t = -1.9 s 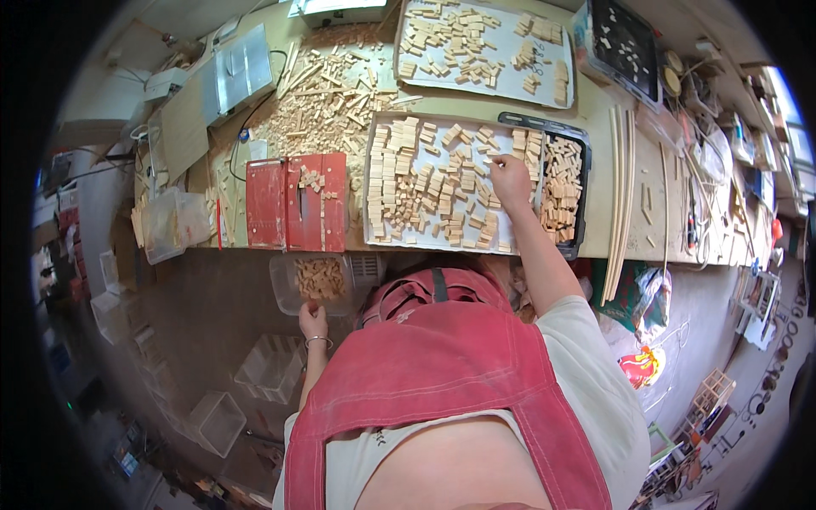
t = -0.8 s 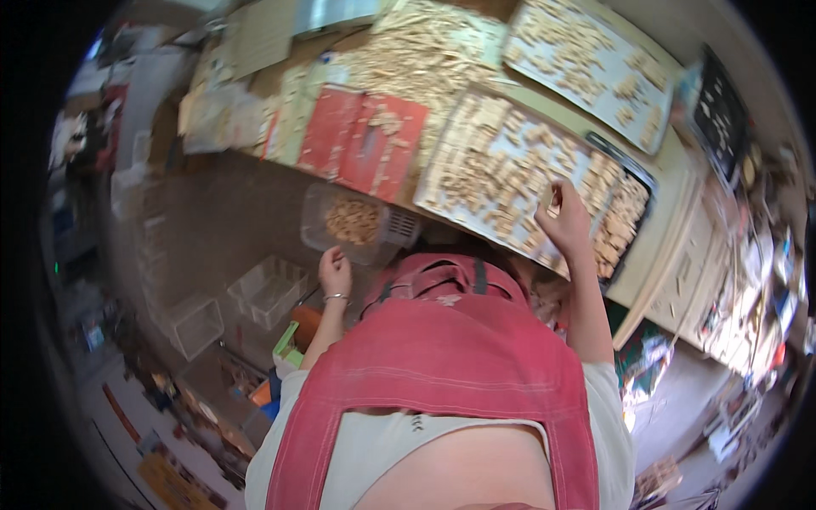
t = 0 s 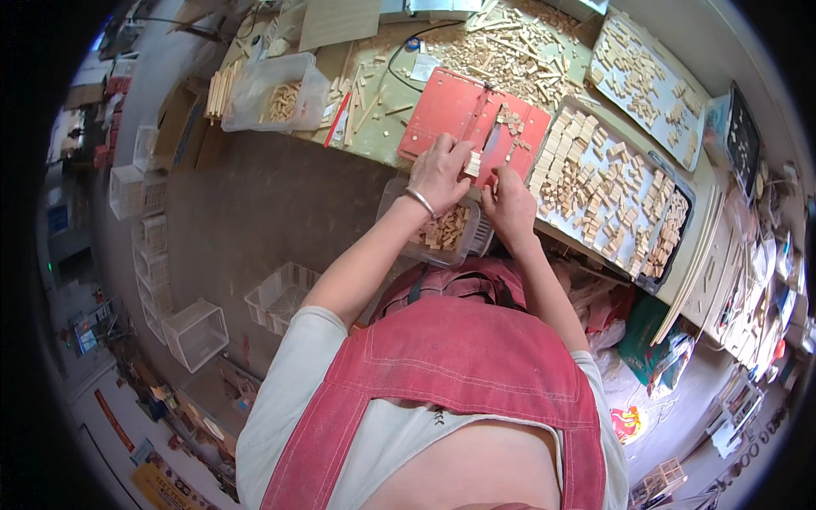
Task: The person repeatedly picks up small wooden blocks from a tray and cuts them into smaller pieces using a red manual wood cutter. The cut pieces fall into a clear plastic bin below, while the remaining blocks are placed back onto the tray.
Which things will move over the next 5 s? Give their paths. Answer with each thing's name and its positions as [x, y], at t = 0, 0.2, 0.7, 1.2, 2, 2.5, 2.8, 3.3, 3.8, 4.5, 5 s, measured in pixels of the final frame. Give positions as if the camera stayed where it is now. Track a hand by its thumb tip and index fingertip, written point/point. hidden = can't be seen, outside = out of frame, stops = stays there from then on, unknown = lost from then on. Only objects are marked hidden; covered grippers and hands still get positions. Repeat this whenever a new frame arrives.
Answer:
first stack of small wooden blocks: [472, 163] [473, 163] [473, 163] [477, 147] [490, 137] [466, 179] [449, 210] [443, 217] [434, 220] hidden hidden
left hand: [464, 176]/[468, 149] [467, 170]/[471, 148] [467, 169]/[471, 149] [466, 154]/[474, 134] [491, 143]/[488, 123] [458, 202]/[456, 180] [443, 221]/[441, 198] [437, 231]/[436, 207] [431, 231]/[430, 211] [400, 234]/[402, 217] [390, 263]/[385, 248]
right hand: [486, 186]/[494, 172] [481, 176]/[487, 170] [475, 172]/[480, 164] [508, 223]/[510, 215] [526, 238]/[527, 229] [502, 217]/[499, 213] [472, 219]/[466, 215] [456, 215]/[451, 219] [471, 221]/[465, 224] [567, 269]/[564, 265] [639, 245]/[641, 241]

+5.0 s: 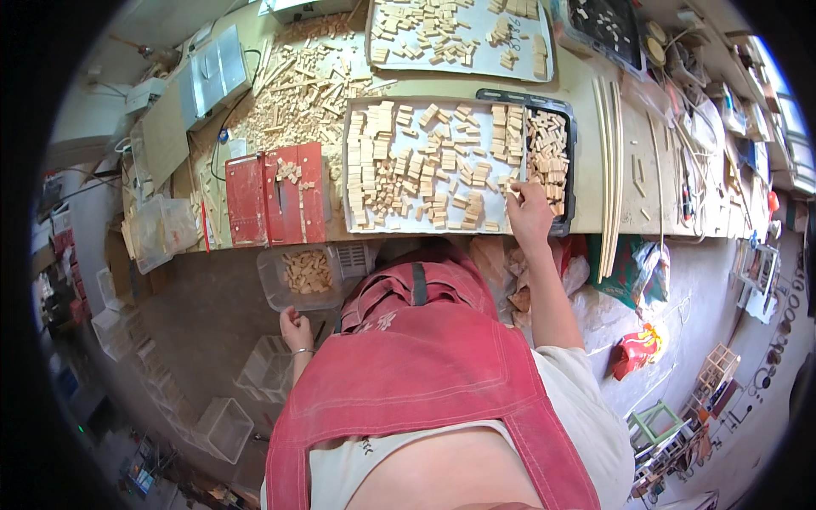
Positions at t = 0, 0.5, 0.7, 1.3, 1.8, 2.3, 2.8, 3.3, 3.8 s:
left hand: [301, 316]/[293, 306] [326, 337]/[316, 330] [330, 335]/[320, 328] [340, 340]/[328, 333] [337, 334]/[327, 327] [340, 330]/[329, 322] [347, 335]/[336, 326] stops
right hand: [510, 195]/[514, 189] [504, 146]/[505, 134] [504, 132]/[503, 119] [503, 125]/[501, 113] [475, 137]/[479, 116] [506, 127]/[504, 118] stops

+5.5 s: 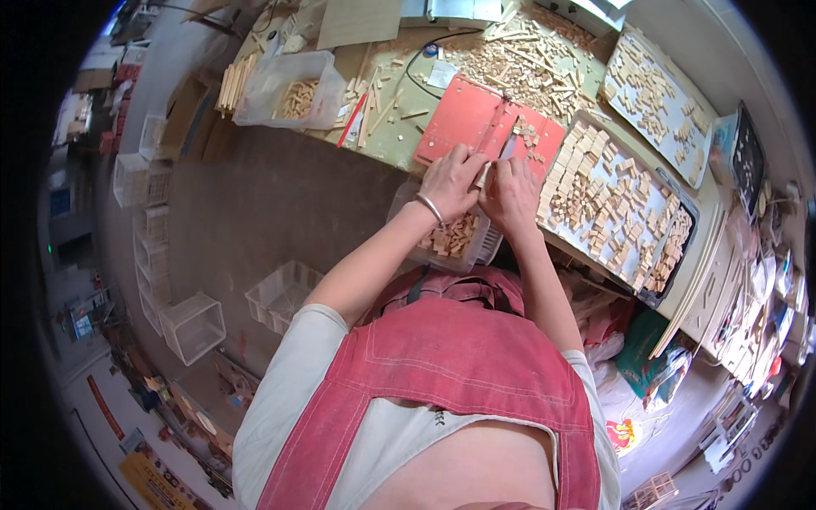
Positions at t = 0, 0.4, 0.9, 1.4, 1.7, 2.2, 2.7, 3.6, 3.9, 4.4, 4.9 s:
second stack of small wooden blocks: [483, 175] [485, 171] [483, 170] [487, 161] [489, 154] [497, 135] [486, 157] [425, 231] hidden hidden hidden
small pale wooden block: hidden hidden hidden hidden hidden hidden hidden [435, 230] [489, 234] [648, 217] hidden
left hand: [475, 188]/[483, 162] [474, 177]/[483, 155] [474, 180]/[482, 153] [478, 173]/[486, 144] [479, 165]/[488, 138] [487, 149]/[495, 122] [476, 169]/[484, 141] [420, 246]/[426, 210] [400, 250]/[397, 216] [400, 270]/[390, 248] [415, 302]/[401, 283]
right hand: [486, 188]/[497, 167] [466, 211]/[496, 173] [451, 216]/[495, 174] [488, 240]/[522, 210] [498, 253]/[529, 228] [503, 257]/[534, 234] [497, 256]/[511, 237] [441, 229]/[442, 230] [497, 239]/[495, 240] [652, 217]/[649, 218] [654, 225]/[654, 218]

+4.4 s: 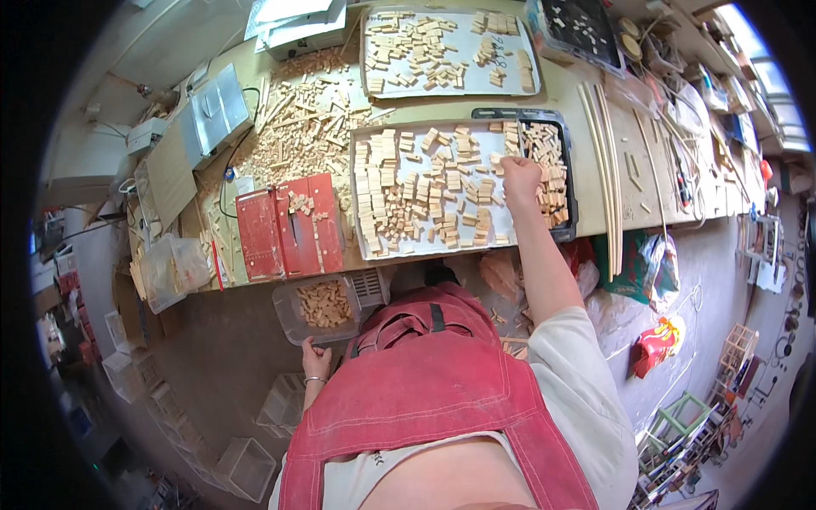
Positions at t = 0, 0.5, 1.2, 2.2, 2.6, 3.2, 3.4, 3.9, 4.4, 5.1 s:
third stack of small wooden blocks: hidden hidden [508, 158] [497, 167] [426, 221] [293, 258] [289, 263] [296, 256] stops
left hand: [328, 349]/[312, 336] [357, 366]/[338, 357] [373, 312]/[380, 308] [335, 331]/[319, 334] [319, 332]/[299, 329] [301, 284]/[277, 260] [306, 271]/[288, 242] [307, 262]/[297, 240] stops
right hand: [501, 159]/[500, 162] [511, 163]/[510, 156] [475, 200]/[470, 198] [501, 178]/[502, 157] [428, 231]/[429, 201] [313, 262]/[308, 236] [325, 277]/[324, 236] [313, 284]/[321, 235] [313, 290]/[319, 238] [316, 294]/[318, 244]

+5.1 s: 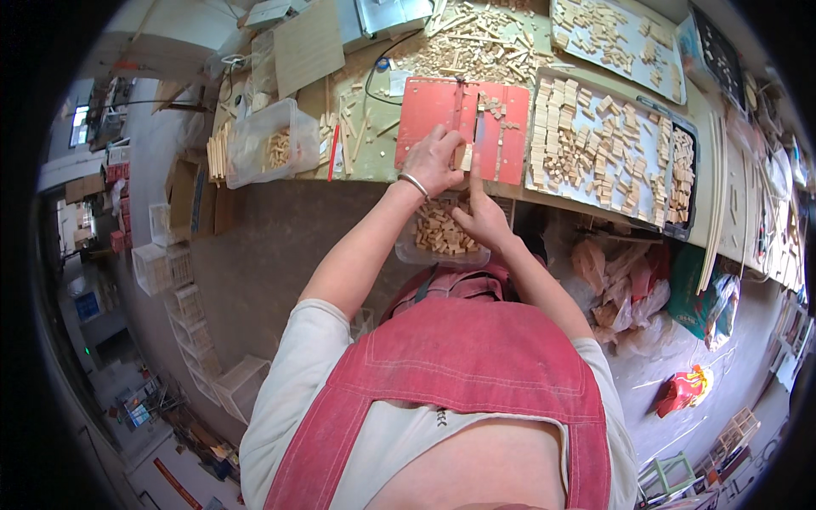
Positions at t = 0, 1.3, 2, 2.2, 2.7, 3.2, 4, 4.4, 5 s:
third stack of small wooden blocks: [464, 157] [469, 117] [465, 155] [463, 179] [434, 237] hidden hidden hidden hidden
small thin wooden block: hidden hidden hidden hidden [432, 225] [549, 209] [642, 150] stops
left hand: [460, 169]/[458, 145] [461, 130]/[461, 107] [454, 168]/[457, 144] [452, 189]/[457, 163] [423, 252]/[431, 221] [407, 278]/[391, 244] [437, 318]/[415, 301] [446, 307]/[424, 289] [451, 309]/[430, 292]
right hand: [456, 210]/[482, 157] [512, 248]/[537, 216] [507, 248]/[527, 216] [500, 239]/[506, 221] [435, 225]/[436, 224] [553, 210]/[553, 211] [635, 174]/[637, 159] [643, 173]/[645, 158] [661, 185]/[661, 185]

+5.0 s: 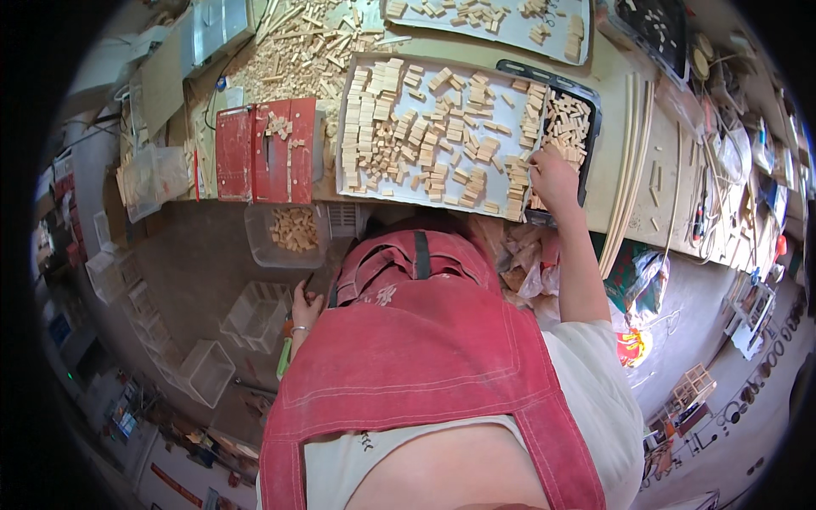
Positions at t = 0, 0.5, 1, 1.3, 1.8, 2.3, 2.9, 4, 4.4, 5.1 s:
left hand: [320, 296]/[302, 280] [326, 299]/[309, 284] [329, 300]/[313, 285] [330, 299]/[314, 283] [331, 297]/[315, 281] [331, 295]/[317, 281] [333, 297]/[319, 283] stops
right hand: [531, 166]/[533, 164] [532, 154]/[529, 151] [525, 152]/[528, 146] [528, 157]/[530, 151] [520, 154]/[523, 151] [526, 157]/[528, 152] [521, 158]/[526, 155] [523, 159]/[533, 149] [515, 162]/[530, 149] [526, 167]/[532, 148]

